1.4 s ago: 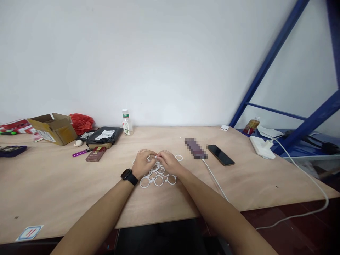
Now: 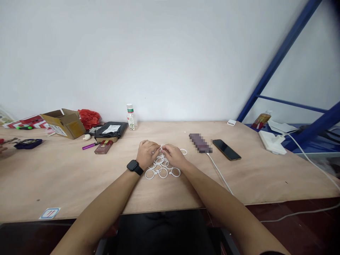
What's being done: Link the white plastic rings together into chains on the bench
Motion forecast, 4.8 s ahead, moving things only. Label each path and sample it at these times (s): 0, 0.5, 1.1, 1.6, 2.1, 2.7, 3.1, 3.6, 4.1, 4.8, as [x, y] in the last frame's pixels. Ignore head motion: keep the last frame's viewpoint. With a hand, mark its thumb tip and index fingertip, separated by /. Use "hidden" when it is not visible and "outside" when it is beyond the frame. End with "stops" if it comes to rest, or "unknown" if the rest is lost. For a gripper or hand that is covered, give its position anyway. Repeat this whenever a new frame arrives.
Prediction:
left hand: [160, 148]/[161, 148] [161, 151]/[161, 150] [163, 152]/[164, 149] [162, 153]/[163, 152] [161, 150]/[162, 148] [160, 150]/[162, 147] [154, 144]/[154, 136] [152, 141]/[153, 139] [161, 148]/[162, 142] [160, 145]/[161, 149]
right hand: [162, 150]/[160, 151] [180, 144]/[176, 142] [173, 146]/[170, 147] [173, 146]/[169, 144] [170, 147]/[167, 147] [164, 150]/[161, 149] [167, 142]/[164, 140] [170, 147]/[167, 146] [162, 146]/[161, 147] [163, 147]/[160, 148]

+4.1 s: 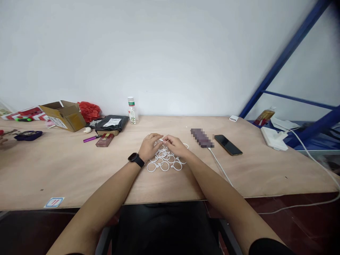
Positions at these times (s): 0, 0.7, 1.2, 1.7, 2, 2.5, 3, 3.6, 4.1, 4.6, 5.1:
white plastic ring: [162, 140] [164, 141] [165, 141] [169, 134] [165, 132] stops
left hand: [162, 142]/[164, 136] [162, 139]/[162, 143] [165, 142]/[164, 146] [163, 145]/[161, 143] [166, 150]/[165, 148] [164, 148]/[164, 146] [162, 147]/[165, 145] [164, 145]/[164, 147] stops
right hand: [164, 140]/[163, 141] [165, 141]/[162, 142] [168, 142]/[164, 143] [175, 138]/[171, 134] [179, 141]/[173, 140] [169, 146]/[168, 148] [167, 146]/[165, 148] stops

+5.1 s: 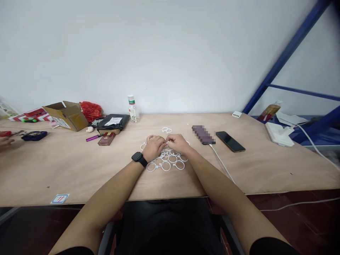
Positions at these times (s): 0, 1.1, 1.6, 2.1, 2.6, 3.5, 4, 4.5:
white plastic ring: [166, 141] [177, 130] stops
white plastic ring: hidden hidden hidden hidden hidden [162, 138] [160, 141] [157, 129]
left hand: [166, 143]/[166, 145] [153, 137]/[153, 137] [163, 140]/[161, 138] [165, 142]/[165, 140] [150, 143]/[155, 142] [162, 139]/[162, 138] [155, 140]/[160, 139] [160, 148]/[162, 148]
right hand: [169, 142]/[166, 144] [165, 141]/[161, 138] [164, 140]/[160, 138] [168, 141]/[164, 141] [169, 138]/[167, 134] [164, 138]/[163, 138] [161, 143]/[161, 143] [167, 142]/[163, 140]

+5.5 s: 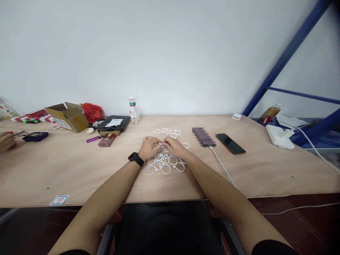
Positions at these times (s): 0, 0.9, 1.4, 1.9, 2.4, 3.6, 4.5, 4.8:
white plastic ring: hidden [159, 143] [163, 142] [163, 142] [163, 142] [170, 135] [171, 137] hidden
right hand: [163, 143]/[163, 145] [161, 147]/[157, 143] [165, 143]/[164, 145] [164, 143]/[164, 145] [163, 143]/[162, 145] [172, 137]/[172, 132] [175, 138]/[174, 137] [166, 142]/[166, 142]

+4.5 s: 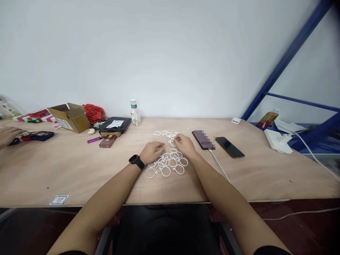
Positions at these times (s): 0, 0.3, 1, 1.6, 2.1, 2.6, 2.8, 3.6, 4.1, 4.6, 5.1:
white plastic ring: hidden hidden hidden hidden [162, 147] [161, 148] [161, 148] [162, 148] [162, 147] [171, 142] [167, 139]
left hand: [164, 148]/[166, 145] [164, 145]/[165, 147] [158, 146]/[163, 147] [158, 149]/[162, 148] [159, 145]/[159, 147] [160, 143]/[160, 144] [159, 143]/[160, 144] [162, 144]/[163, 145] [161, 142]/[161, 141] [163, 146]/[163, 145] [165, 149]/[165, 147]
right hand: [175, 140]/[174, 140] [167, 144]/[166, 144] [165, 147]/[163, 147] [170, 144]/[168, 139] [168, 149]/[161, 144] [167, 150]/[160, 148] [166, 150]/[159, 148] [166, 151]/[160, 151] [166, 148]/[161, 147] [176, 143]/[172, 141] [175, 150]/[171, 150]

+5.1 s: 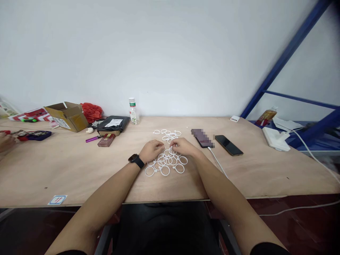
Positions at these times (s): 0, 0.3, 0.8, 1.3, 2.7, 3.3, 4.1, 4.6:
white plastic ring: [169, 149] [165, 145] stops
right hand: [174, 148]/[170, 148] [165, 147]/[164, 146] [166, 146]/[164, 145] [167, 147]/[165, 145] [174, 150]/[171, 150] [171, 140]/[165, 137] [169, 142]/[164, 143] [171, 142]/[165, 141]

